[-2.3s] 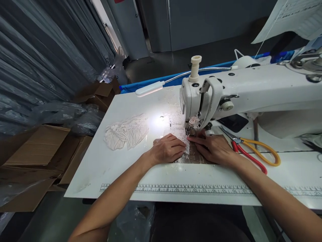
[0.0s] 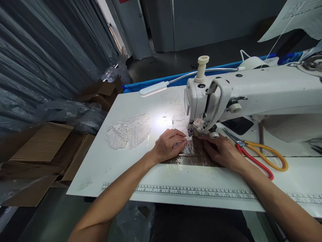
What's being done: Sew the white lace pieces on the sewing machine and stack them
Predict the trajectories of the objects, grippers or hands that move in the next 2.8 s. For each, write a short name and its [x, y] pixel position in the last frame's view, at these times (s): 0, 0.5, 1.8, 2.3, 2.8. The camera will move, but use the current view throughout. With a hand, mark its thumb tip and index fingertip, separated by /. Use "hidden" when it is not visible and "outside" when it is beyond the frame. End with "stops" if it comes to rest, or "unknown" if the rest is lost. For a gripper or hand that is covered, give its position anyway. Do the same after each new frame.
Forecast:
white lace piece: [183, 136] [183, 134] [182, 133] [182, 130] [182, 129]
left hand: [187, 143]/[186, 144] [190, 151]/[189, 150] [189, 159]/[188, 155] [187, 157]/[190, 149] [189, 156]/[190, 144]
right hand: [205, 144]/[198, 140] [203, 146]/[195, 140] [201, 151]/[190, 145] [199, 146]/[191, 140] [199, 148]/[191, 140]

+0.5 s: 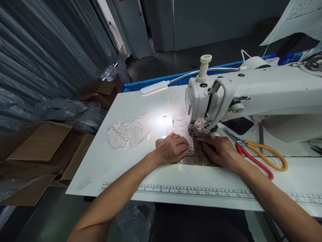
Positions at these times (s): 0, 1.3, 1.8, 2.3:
left hand: [190, 150]/[189, 150] [189, 158]/[189, 155] [187, 157]/[190, 149] [189, 155]/[190, 143]
right hand: [203, 146]/[195, 140] [201, 151]/[190, 144] [200, 146]/[191, 139] [199, 148]/[191, 140]

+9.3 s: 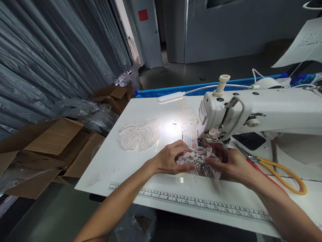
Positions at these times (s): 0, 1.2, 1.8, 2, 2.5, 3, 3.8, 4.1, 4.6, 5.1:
white lace piece: [198, 160] [191, 159] [189, 161] stops
left hand: [195, 170]/[195, 155] [189, 155]/[178, 139] [187, 158]/[178, 141] [188, 158]/[178, 142] [187, 157]/[179, 142] [187, 158]/[179, 142] [191, 174]/[192, 169] [188, 178]/[187, 175] [188, 175]/[188, 175] [194, 179]/[192, 174]
right hand: [205, 158]/[202, 147] [208, 161]/[198, 153] [206, 160]/[195, 151] [207, 159]/[197, 149] [209, 162]/[198, 153] [210, 169]/[198, 163] [210, 169]/[198, 163] [209, 170]/[198, 163] [207, 163]/[196, 153] [207, 164]/[197, 154]

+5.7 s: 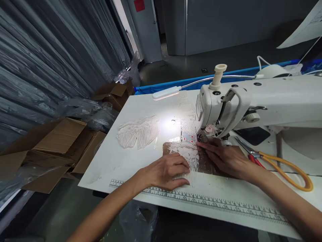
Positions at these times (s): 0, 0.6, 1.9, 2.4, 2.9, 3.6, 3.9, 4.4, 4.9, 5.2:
left hand: [190, 182]/[189, 173] [192, 191]/[187, 179] [188, 144]/[186, 145] [196, 163]/[198, 153] [198, 162]/[197, 148] [197, 157]/[198, 145] stops
right hand: [209, 152]/[197, 144] [208, 155]/[197, 144] [209, 170]/[195, 162] [210, 171]/[196, 161] [209, 167]/[196, 158] [210, 159]/[199, 152] [208, 161]/[196, 154] [211, 159]/[199, 150] [208, 163]/[196, 152] [209, 161]/[197, 152]

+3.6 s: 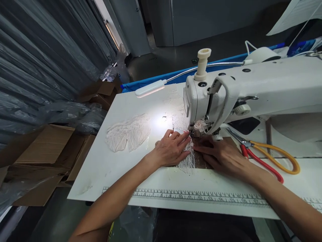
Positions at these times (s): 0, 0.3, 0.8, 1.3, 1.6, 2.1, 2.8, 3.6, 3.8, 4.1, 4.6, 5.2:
white lace piece: [185, 152] [184, 151] [184, 150] [184, 151] [185, 150] [184, 151] [185, 150] [184, 147] [184, 148] [185, 146] [183, 145] [185, 143]
left hand: [190, 154]/[191, 141] [190, 154]/[190, 141] [190, 156]/[190, 142] [189, 155]/[190, 140] [190, 154]/[191, 140] [190, 155]/[190, 139] [191, 151]/[191, 141] [184, 158]/[186, 153] [188, 163]/[186, 161] [188, 158]/[190, 158] [177, 146]/[191, 141] [185, 154]/[187, 155]

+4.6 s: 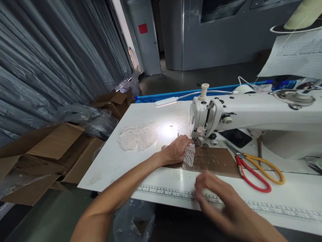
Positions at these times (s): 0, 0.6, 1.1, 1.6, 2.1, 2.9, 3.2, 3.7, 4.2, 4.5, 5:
white lace piece: [187, 149] [188, 148] [188, 149] [189, 150] [188, 150] [188, 146] [188, 143] stops
left hand: [181, 149]/[193, 146] [188, 158]/[189, 159] [186, 158]/[189, 158] [190, 159]/[190, 162] [191, 160]/[190, 163] [190, 159]/[190, 159] [192, 159]/[191, 158] [190, 150]/[190, 149] [192, 157]/[191, 157] [193, 158]/[190, 159] [190, 163]/[188, 160]

